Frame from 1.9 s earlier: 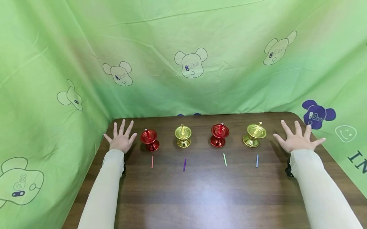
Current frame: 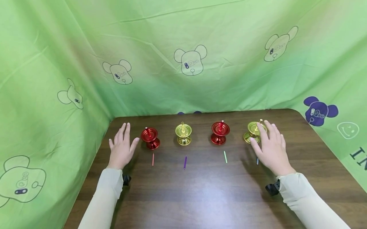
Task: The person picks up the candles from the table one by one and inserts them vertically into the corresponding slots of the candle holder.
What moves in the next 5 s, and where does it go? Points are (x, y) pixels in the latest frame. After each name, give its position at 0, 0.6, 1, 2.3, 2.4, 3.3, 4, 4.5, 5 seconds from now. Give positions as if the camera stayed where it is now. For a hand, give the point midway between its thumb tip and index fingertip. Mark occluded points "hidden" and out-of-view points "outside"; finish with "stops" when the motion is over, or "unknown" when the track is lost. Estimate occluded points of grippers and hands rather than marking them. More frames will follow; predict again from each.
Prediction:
left hand: (144, 130) (143, 136) (148, 142) (162, 155) (163, 156) (163, 156) stops
right hand: (264, 130) (238, 132) (220, 136) (184, 143) (181, 143) (167, 139) (163, 139) stops

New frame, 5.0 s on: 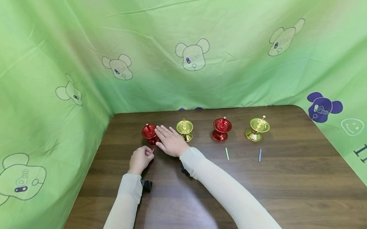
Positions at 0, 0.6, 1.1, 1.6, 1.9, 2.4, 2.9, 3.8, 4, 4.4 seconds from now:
pink candle: (152, 153) (149, 153) (146, 146) (142, 139) (141, 136) (141, 132) (142, 127) (145, 120) stops
left hand: (162, 154) (159, 150) (156, 142) (151, 136) (149, 133) (148, 128) (149, 122) (153, 117) stops

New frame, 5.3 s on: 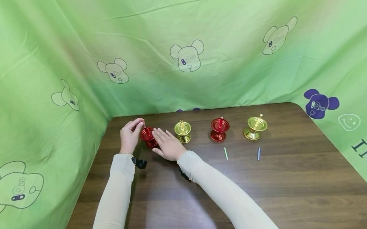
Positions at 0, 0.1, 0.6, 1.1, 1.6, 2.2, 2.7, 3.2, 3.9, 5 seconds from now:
left hand: (153, 121) (153, 121) (153, 121) (153, 121) (153, 121) (152, 126) (151, 131) (152, 136) (159, 138) (183, 131)

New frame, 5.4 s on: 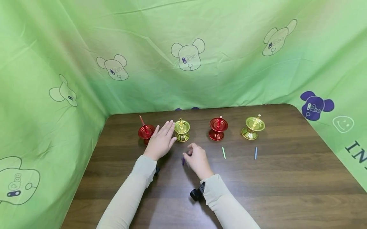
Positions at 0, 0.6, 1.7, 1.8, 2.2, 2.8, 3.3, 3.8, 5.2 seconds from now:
purple candle: (183, 160) (183, 161) (183, 160) (184, 160) (185, 156) (188, 153) (189, 153) (190, 147) (191, 133)
right hand: (195, 151) (194, 156) (196, 159) (196, 159) (195, 156) (195, 150) (196, 147) (199, 142) (200, 127)

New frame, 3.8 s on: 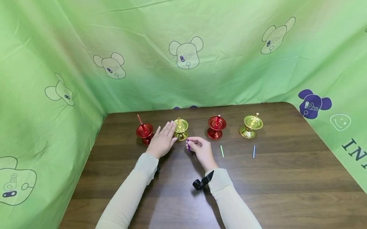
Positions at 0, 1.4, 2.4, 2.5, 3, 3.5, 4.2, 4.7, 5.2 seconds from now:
purple candle: (188, 146) (189, 132) (190, 123) (190, 121) (187, 117) (184, 114) (180, 112) stops
right hand: (197, 141) (198, 126) (199, 117) (199, 116) (196, 112) (194, 109) (190, 107) (188, 107) (188, 110)

